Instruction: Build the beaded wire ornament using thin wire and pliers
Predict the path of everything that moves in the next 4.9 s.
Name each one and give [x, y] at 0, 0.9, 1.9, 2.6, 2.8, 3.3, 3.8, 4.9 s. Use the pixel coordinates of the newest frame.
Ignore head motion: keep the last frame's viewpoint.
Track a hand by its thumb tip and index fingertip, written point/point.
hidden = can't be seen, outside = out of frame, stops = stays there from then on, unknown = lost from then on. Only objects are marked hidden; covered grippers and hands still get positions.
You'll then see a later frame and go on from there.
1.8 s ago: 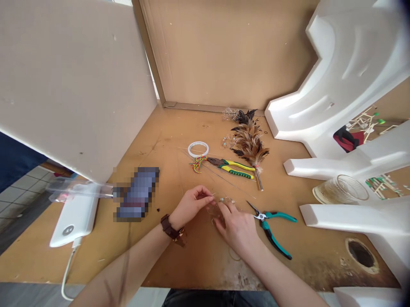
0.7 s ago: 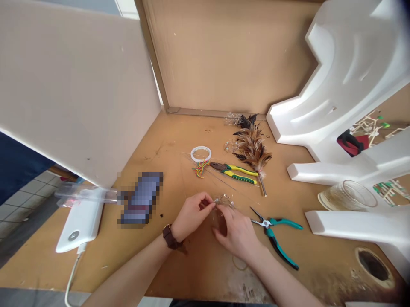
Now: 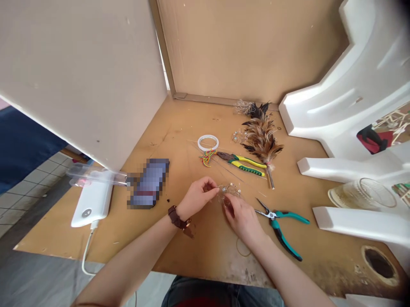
left hand: [221, 189]/[216, 190] [222, 190]/[218, 192] [221, 191]/[220, 194] [223, 200]/[222, 201] [221, 202]/[222, 205] [219, 201]/[218, 206] [225, 197]/[221, 203] [223, 191]/[220, 193]
right hand: [228, 206]/[223, 196] [220, 211]/[218, 210] [220, 208]/[219, 206] [226, 209]/[223, 209] [226, 209]/[222, 209] [226, 209]/[223, 209] [227, 209]/[225, 207] [228, 206]/[227, 208]

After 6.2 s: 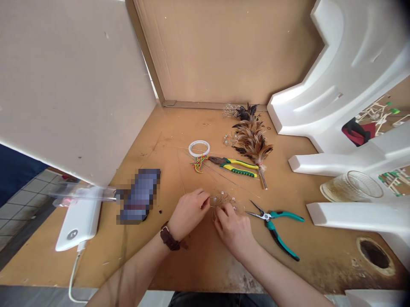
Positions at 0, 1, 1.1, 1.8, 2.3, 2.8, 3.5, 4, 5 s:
beaded wire ornament: [222, 201] [222, 202] [222, 202] [227, 198] [228, 197] [233, 194] [227, 197] stops
left hand: [205, 199]/[207, 205] [213, 197]/[218, 188] [213, 196]/[218, 186] [213, 197]/[213, 193] [211, 226]/[214, 226] [217, 209]/[214, 219] [211, 208]/[211, 210] [214, 200]/[215, 200] [218, 197]/[222, 193]
right hand: [219, 215]/[219, 215] [221, 214]/[218, 214] [221, 215]/[218, 215] [225, 210]/[222, 208] [226, 208]/[223, 206] [230, 205]/[227, 203] [227, 209]/[224, 208] [227, 209]/[225, 208] [225, 211]/[223, 209]

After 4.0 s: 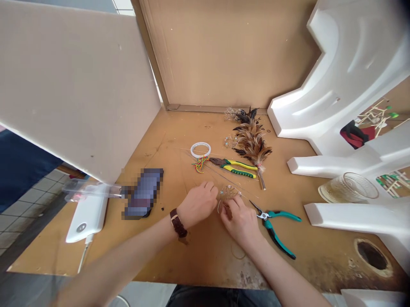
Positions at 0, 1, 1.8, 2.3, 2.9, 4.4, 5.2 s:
beaded wire ornament: [227, 195] [227, 196] [226, 196] [227, 196] [226, 196] [221, 200] [224, 213]
left hand: [214, 198]/[214, 199] [217, 195]/[221, 191] [214, 192]/[218, 192] [214, 197]/[220, 192] [211, 196]/[216, 194] [211, 189]/[211, 185] [211, 197]/[213, 197]
right hand: [226, 207]/[224, 206] [224, 209]/[222, 207] [223, 210]/[220, 208] [224, 209]/[222, 207] [224, 210]/[221, 208] [226, 210]/[218, 206] [240, 247]/[223, 233]

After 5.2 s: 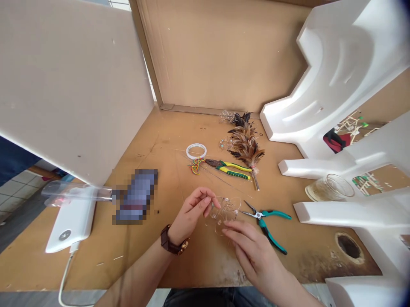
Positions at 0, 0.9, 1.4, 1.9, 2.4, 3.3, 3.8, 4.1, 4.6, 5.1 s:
beaded wire ornament: [224, 214] [219, 244] [221, 245] [221, 245] [221, 254] [216, 257] [216, 255] [217, 255] [216, 254] [219, 237]
teal-handled needle-nose pliers: [260, 216] [260, 216] [260, 216] [260, 216] [262, 217] [265, 246] [261, 241] [262, 242] [260, 243] [261, 232]
left hand: [211, 198]/[213, 198] [219, 209]/[220, 211] [220, 205]/[222, 203] [221, 208]/[225, 206] [221, 217]/[227, 214] [225, 222]/[228, 220] [225, 223]/[229, 222] [226, 223]/[229, 222] [226, 224]/[229, 222] [227, 210]/[230, 209]
right hand: [239, 246]/[223, 233] [234, 225]/[228, 223] [235, 222]/[229, 221] [234, 225]/[229, 225] [270, 245]/[268, 212] [287, 266]/[273, 245] [275, 258]/[273, 246] [276, 257]/[274, 248] [276, 258]/[273, 250] [280, 247]/[273, 236]

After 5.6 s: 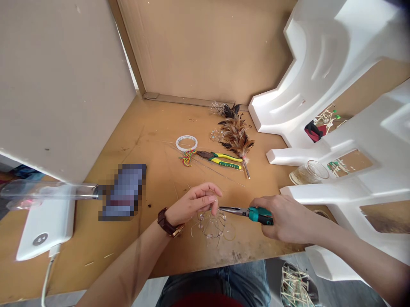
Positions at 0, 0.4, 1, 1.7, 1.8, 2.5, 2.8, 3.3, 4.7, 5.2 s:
beaded wire ornament: [213, 224] [216, 225] [218, 233] [227, 209] [229, 207] [225, 213] [227, 214] [226, 215] stops
teal-handled needle-nose pliers: [250, 213] [254, 210] [244, 208] [254, 198] [257, 201] [260, 207] [257, 209] [253, 219] [250, 212] [252, 203]
left hand: [217, 197]/[220, 197] [216, 195]/[221, 191] [223, 201]/[225, 198] [225, 200]/[225, 194] [223, 200]/[223, 188] [228, 202]/[228, 203] [231, 205]/[230, 206] [231, 206]/[231, 205] [233, 208]/[230, 206] [231, 208]/[226, 206]
right hand: [269, 224]/[263, 220] [272, 222]/[260, 211] [248, 228]/[233, 210] [252, 213]/[239, 198] [256, 216]/[242, 199] [260, 224]/[245, 207] [255, 227]/[242, 210] [252, 240]/[238, 219] [249, 229]/[238, 217] [250, 218]/[240, 205]

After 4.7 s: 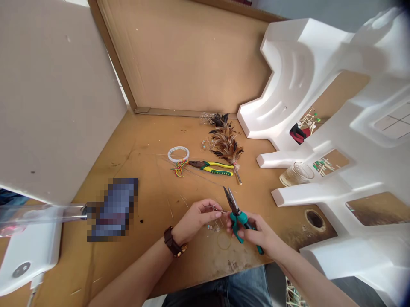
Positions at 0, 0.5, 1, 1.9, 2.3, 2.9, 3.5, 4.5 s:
teal-handled needle-nose pliers: [238, 216] [240, 207] [239, 211] [234, 226] [243, 221] [241, 224] [249, 226] [242, 221]
left hand: [223, 214]/[221, 212] [221, 214]/[218, 213] [219, 211]/[216, 214] [217, 208]/[219, 212] [223, 216]/[223, 216] [223, 214]/[224, 218] [214, 203]/[216, 211] [214, 204]/[215, 213]
right hand: [238, 233]/[228, 223] [240, 222]/[230, 210] [236, 228]/[227, 212] [240, 239]/[224, 218] [244, 234]/[230, 219] [247, 239]/[227, 219] [260, 238]/[251, 219] [248, 228]/[244, 212]

